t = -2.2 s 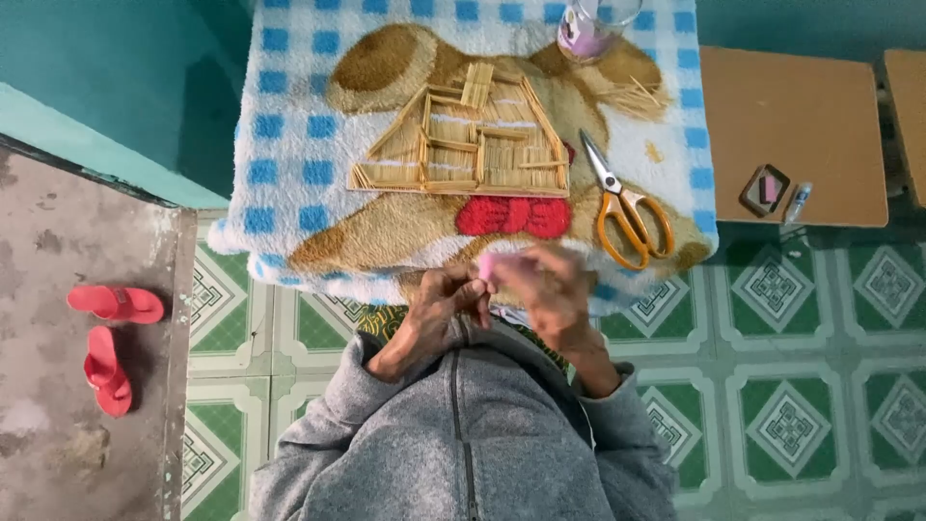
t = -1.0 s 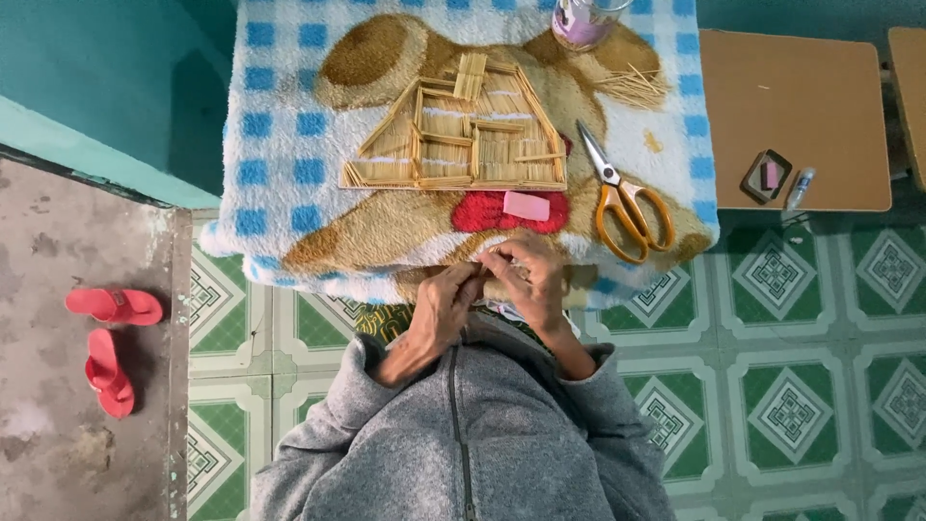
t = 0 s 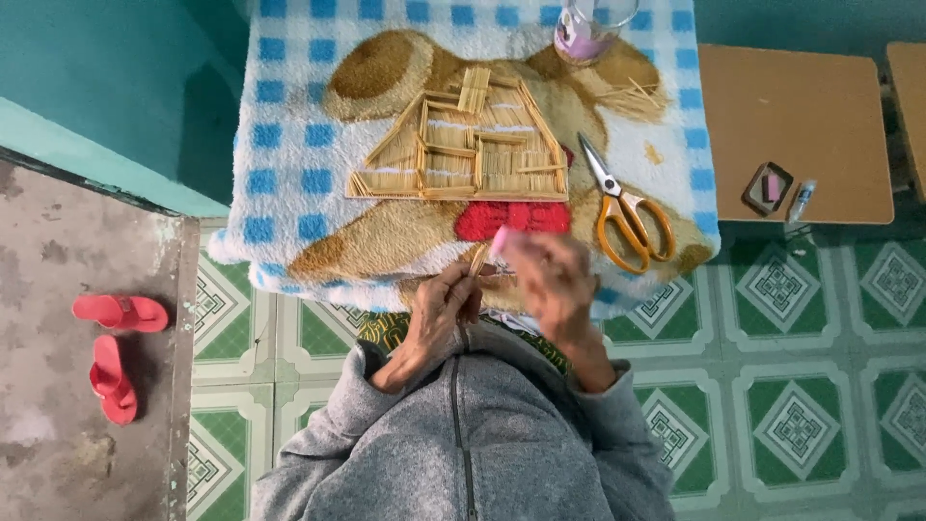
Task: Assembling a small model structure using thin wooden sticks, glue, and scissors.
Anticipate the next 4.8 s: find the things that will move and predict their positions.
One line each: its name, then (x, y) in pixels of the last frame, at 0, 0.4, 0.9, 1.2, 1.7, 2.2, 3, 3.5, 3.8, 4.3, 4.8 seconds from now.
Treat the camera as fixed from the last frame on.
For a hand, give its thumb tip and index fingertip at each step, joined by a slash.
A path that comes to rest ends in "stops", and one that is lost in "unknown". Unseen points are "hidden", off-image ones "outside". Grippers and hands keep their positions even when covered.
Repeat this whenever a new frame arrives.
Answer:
pink rectangular block: (502, 242) (497, 238) (524, 222) (524, 222) (524, 222) (511, 233) (515, 222) stops
small bundle of wooden sticks: (477, 260) (478, 258) (481, 273) (490, 295) (483, 275) (478, 256) (477, 258) (472, 272) (468, 280) (463, 269) (459, 255)
left hand: (471, 278)/(490, 294) (469, 278)/(487, 283) (479, 285)/(492, 297) (487, 301)/(489, 314) (479, 285)/(489, 284) (475, 275)/(486, 291) (470, 275)/(485, 289) (470, 287)/(475, 285) (490, 289)/(490, 282) (472, 279)/(474, 285) (467, 270)/(473, 274)
right hand: (515, 262)/(508, 241) (505, 251)/(506, 243) (490, 275)/(482, 248) (495, 285)/(472, 268) (506, 278)/(527, 284) (521, 251)/(521, 226) (523, 232)/(511, 216) (492, 275)/(495, 281) (487, 283)/(475, 289) (474, 283)/(459, 294) (523, 227)/(526, 220)

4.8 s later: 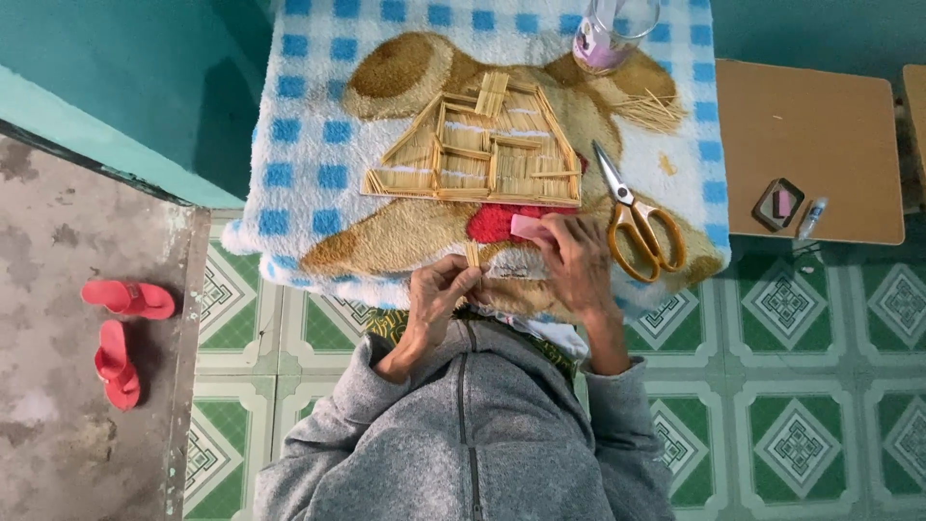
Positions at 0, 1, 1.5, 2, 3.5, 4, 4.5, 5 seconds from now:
small bundle of wooden sticks: (473, 256) (480, 267) (490, 276) (495, 275) (497, 283) (499, 281) (505, 281) (513, 309)
orange-handled scissors: (631, 208) (631, 208) (631, 208) (634, 207) (572, 293) (581, 291) (640, 199) (632, 199)
left hand: (481, 271)/(485, 275) (490, 278)/(485, 283) (502, 292)/(496, 291) (509, 286)/(501, 291) (504, 293)/(503, 290) (506, 293)/(501, 290) (519, 294)/(516, 294) (520, 326)/(517, 323)
right hand: (538, 232)/(540, 224) (531, 246)/(529, 227) (469, 302)/(478, 240) (640, 235)/(659, 228) (602, 324)/(601, 292) (613, 322)/(613, 294) (642, 227)/(660, 216) (519, 310)/(497, 304)

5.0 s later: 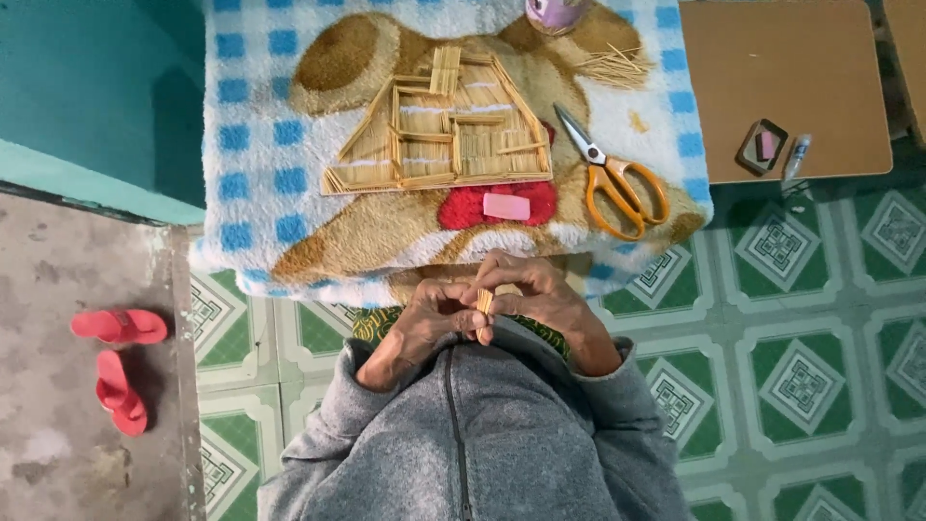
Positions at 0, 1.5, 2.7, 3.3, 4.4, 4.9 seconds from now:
small bundle of wooden sticks: (485, 301) (470, 284) hidden (445, 235) (434, 255) (439, 283)
white glue bottle with blue label: outside outside outside outside (514, 157) (547, 228)
left hand: (494, 318)/(491, 315) (466, 284)/(478, 305) (469, 275)/(472, 268) (440, 245)/(448, 242) (434, 261)/(445, 271) (437, 298)/(446, 303)
right hand: (490, 302)/(467, 298) (476, 274)/(470, 273) (476, 258)/(468, 255) outside (530, 161)/(510, 127) (544, 244)/(544, 203)

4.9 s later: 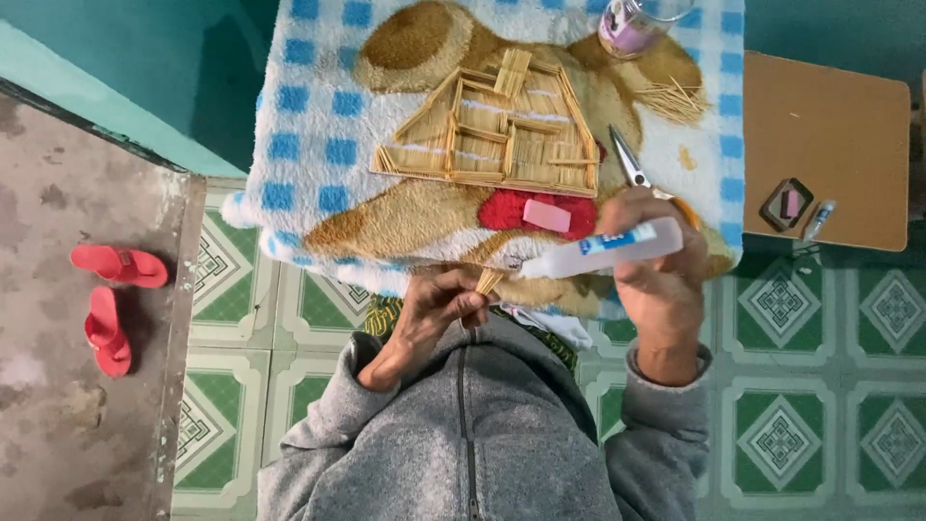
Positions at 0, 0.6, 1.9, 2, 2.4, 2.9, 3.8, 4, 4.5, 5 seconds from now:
small bundle of wooden sticks: (488, 282) (493, 295) (500, 306) (500, 305) (499, 303) (499, 305) (495, 298) (494, 296) (488, 287) (489, 286)
white glue bottle with blue label: (605, 249) (578, 255) (571, 272) (571, 272) (572, 273) (570, 277) (568, 281) (566, 284) (535, 302) (563, 295)
left hand: (484, 297)/(490, 304) (491, 310)/(492, 310) (496, 310)/(499, 312) (496, 312)/(499, 313) (494, 310)/(497, 317) (498, 314)/(501, 318) (495, 312)/(496, 316) (493, 309)/(495, 314) (493, 306)/(492, 312) (488, 301)/(491, 310)
right hand: (611, 264)/(613, 225) (576, 277)/(586, 230) (552, 281)/(580, 243) (547, 281)/(576, 243) (544, 281)/(575, 242) (544, 286)/(573, 251) (545, 293)/(578, 256) (543, 297)/(578, 262) (513, 319)/(541, 288) (543, 308)/(573, 282)

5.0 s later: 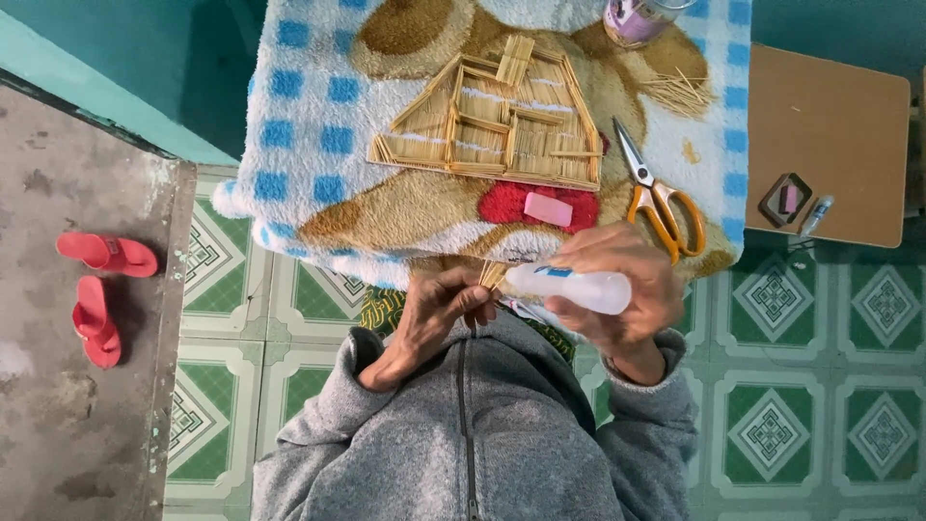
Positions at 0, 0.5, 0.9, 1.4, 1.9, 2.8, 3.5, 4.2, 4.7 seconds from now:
white glue bottle with blue label: (570, 285) (569, 283) (570, 270) (559, 289) (545, 284) (569, 268) (577, 256) stops
right hand: (549, 298)/(582, 272) (546, 298)/(576, 267) (552, 283)/(580, 253) (536, 299)/(562, 272) (525, 293)/(551, 271) (545, 281)/(584, 247) (557, 261)/(591, 230) stops

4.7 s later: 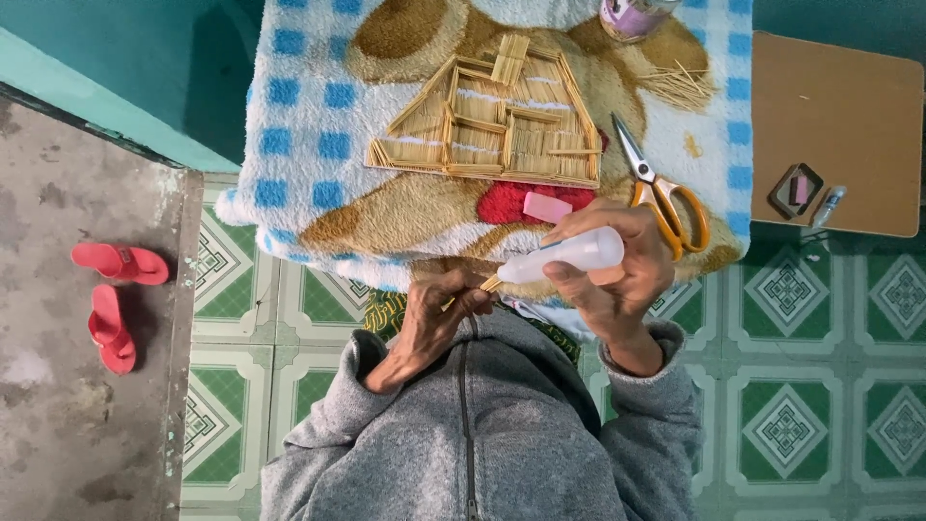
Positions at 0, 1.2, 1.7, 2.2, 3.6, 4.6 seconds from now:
white glue bottle with blue label: (564, 256) (563, 263) (548, 283) (554, 286) (561, 274) (567, 281)
right hand: (546, 262)/(580, 229) (544, 270)/(578, 239) (532, 292)/(564, 265) (536, 296)/(566, 274) (542, 283)/(579, 258) (550, 291)/(587, 253)

